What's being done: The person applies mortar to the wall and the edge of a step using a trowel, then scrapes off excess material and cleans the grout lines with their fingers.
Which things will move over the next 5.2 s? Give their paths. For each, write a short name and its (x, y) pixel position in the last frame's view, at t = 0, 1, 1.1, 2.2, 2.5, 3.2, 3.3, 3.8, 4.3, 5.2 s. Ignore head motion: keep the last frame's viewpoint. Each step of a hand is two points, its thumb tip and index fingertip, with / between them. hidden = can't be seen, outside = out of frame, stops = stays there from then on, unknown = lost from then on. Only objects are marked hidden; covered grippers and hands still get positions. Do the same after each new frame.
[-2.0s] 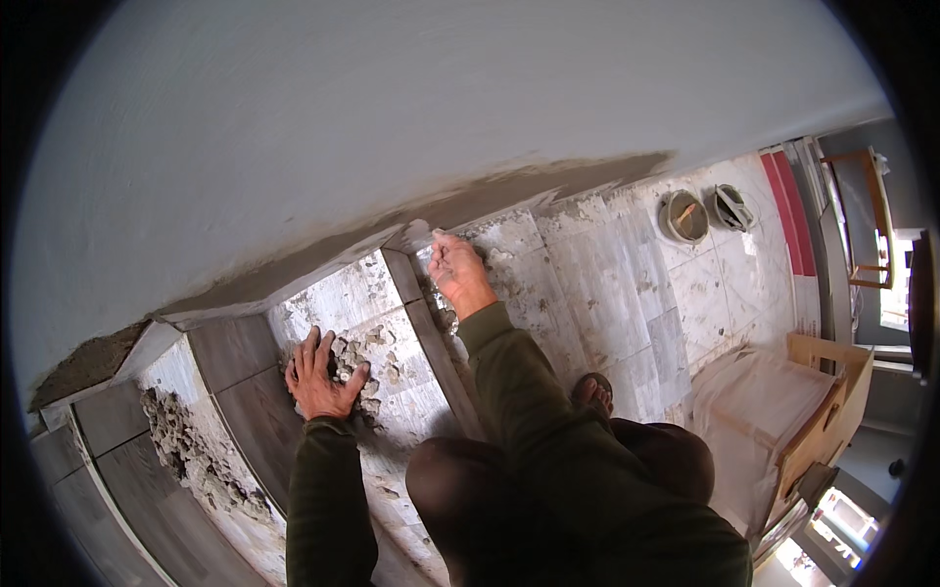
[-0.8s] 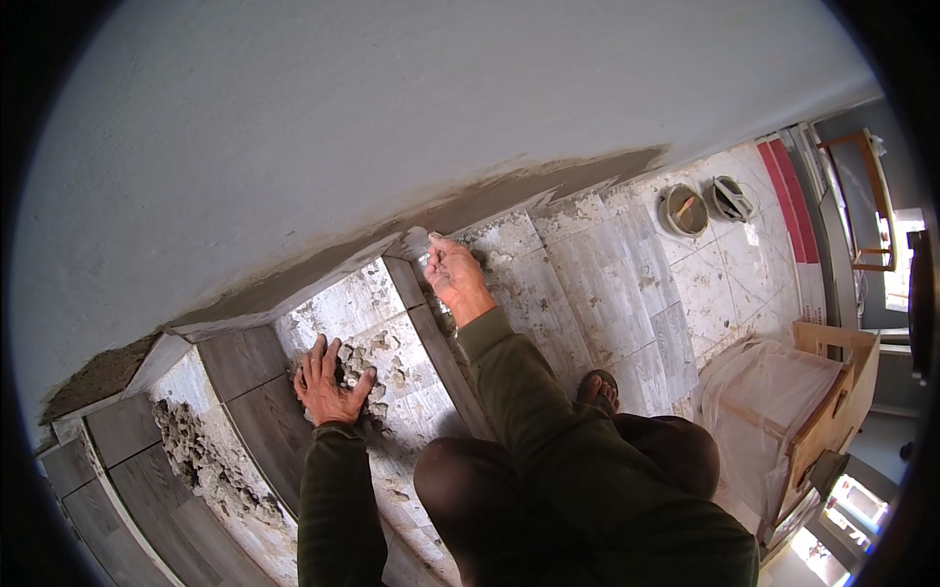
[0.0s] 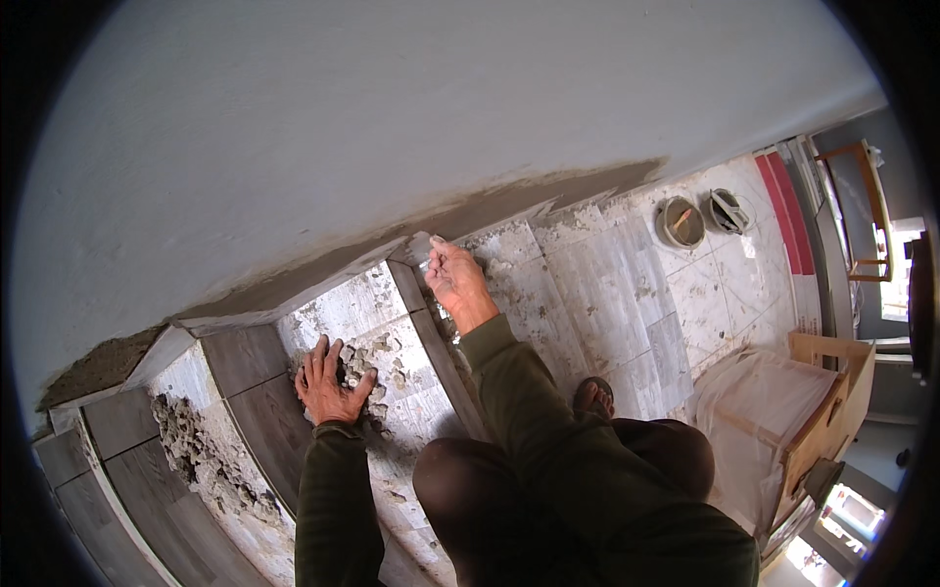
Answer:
small pale scraping piece: (435, 239) (433, 236) (433, 235) (429, 232) (430, 232) (443, 259) (442, 259) hidden hidden (435, 244)
right hand: (434, 238)/(436, 241) (434, 235)/(435, 237) (434, 235)/(434, 237) (431, 232)/(434, 236) (430, 231)/(433, 236) (440, 260)/(439, 260) (440, 261)/(440, 260) (438, 253)/(435, 252) (436, 250)/(435, 251) (433, 246)/(434, 246)

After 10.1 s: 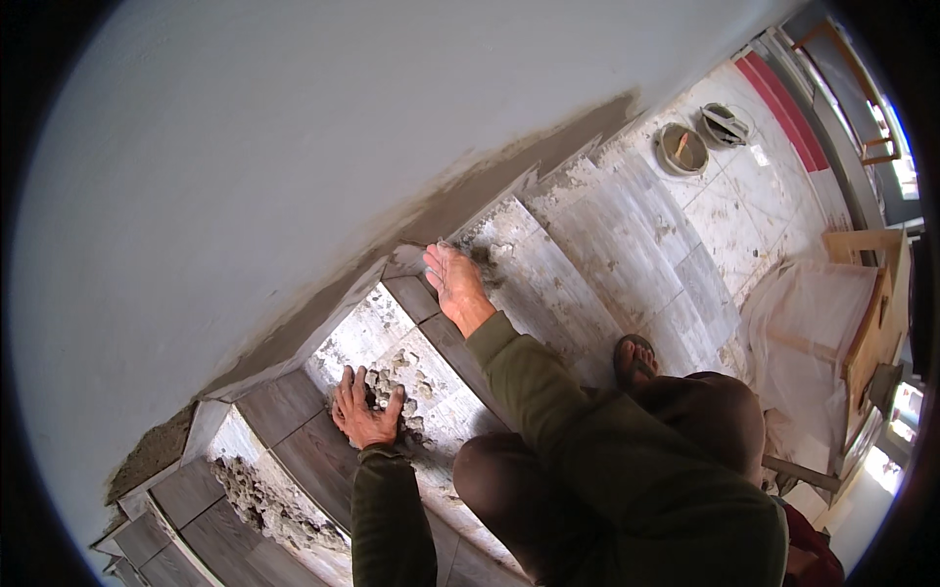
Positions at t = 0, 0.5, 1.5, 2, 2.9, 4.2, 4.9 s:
small pale scraping piece: hidden hidden (443, 245) (434, 245) (421, 241) (416, 237) (510, 369)
right hand: (440, 247)/(433, 244) (448, 253)/(448, 252) (440, 245)/(446, 248) (434, 243)/(440, 247) (419, 238)/(426, 243) (418, 239)/(422, 241) (507, 379)/(507, 369)

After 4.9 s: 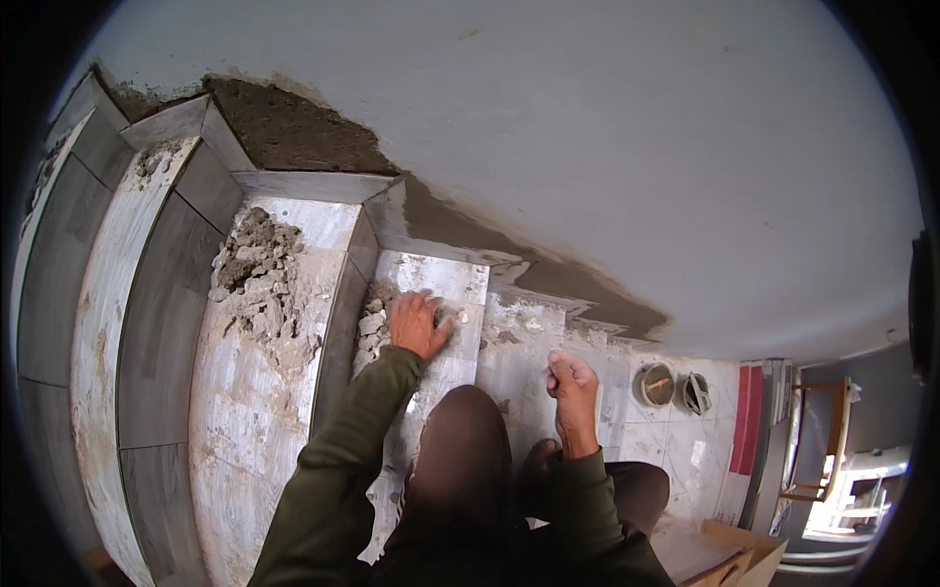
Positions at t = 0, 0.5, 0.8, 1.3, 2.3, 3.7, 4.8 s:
small pale scraping piece: (554, 357) (511, 417) (517, 426) (605, 359) (491, 283) (427, 230) (420, 235)
left hand: (451, 326)/(437, 301) (512, 411)/(514, 411) (506, 411)/(506, 415) (300, 408)/(253, 388) (313, 424)/(257, 397) stops
right hand: (551, 358)/(548, 357) (516, 418)/(512, 417) (520, 432)/(520, 429) (603, 359)/(600, 362) (492, 282)/(495, 283) (425, 232)/(430, 230) (419, 237)/(426, 236)

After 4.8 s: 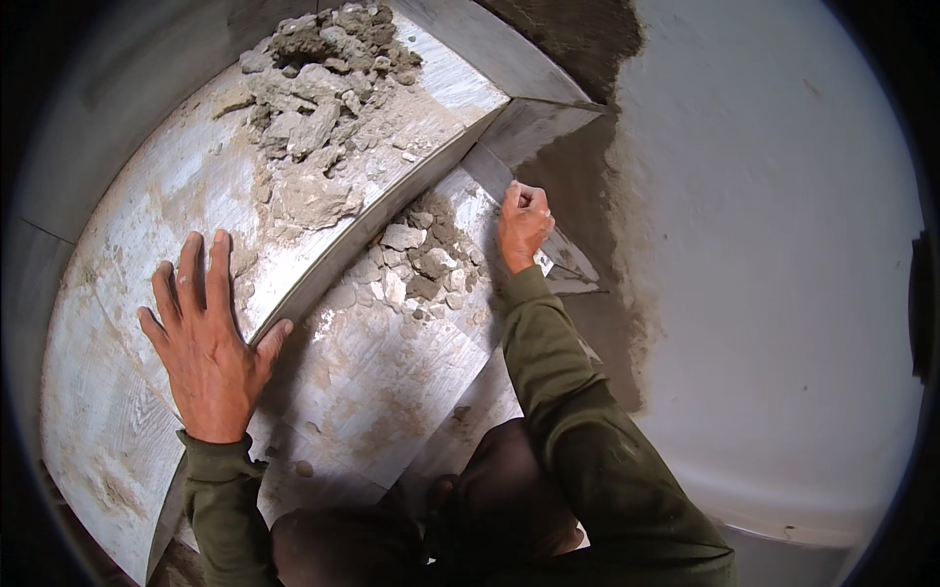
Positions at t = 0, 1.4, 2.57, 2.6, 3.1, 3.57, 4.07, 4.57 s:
left hand: (262, 334)/(220, 233) (266, 330)/(198, 249) unknown
right hand: (513, 186)/(518, 190) (482, 193)/(489, 197) (446, 211)/(450, 211) (446, 212)/(450, 213) (453, 212)/(459, 213) (471, 208)/(476, 210) (529, 207)/(532, 208) (536, 215)/(538, 218)

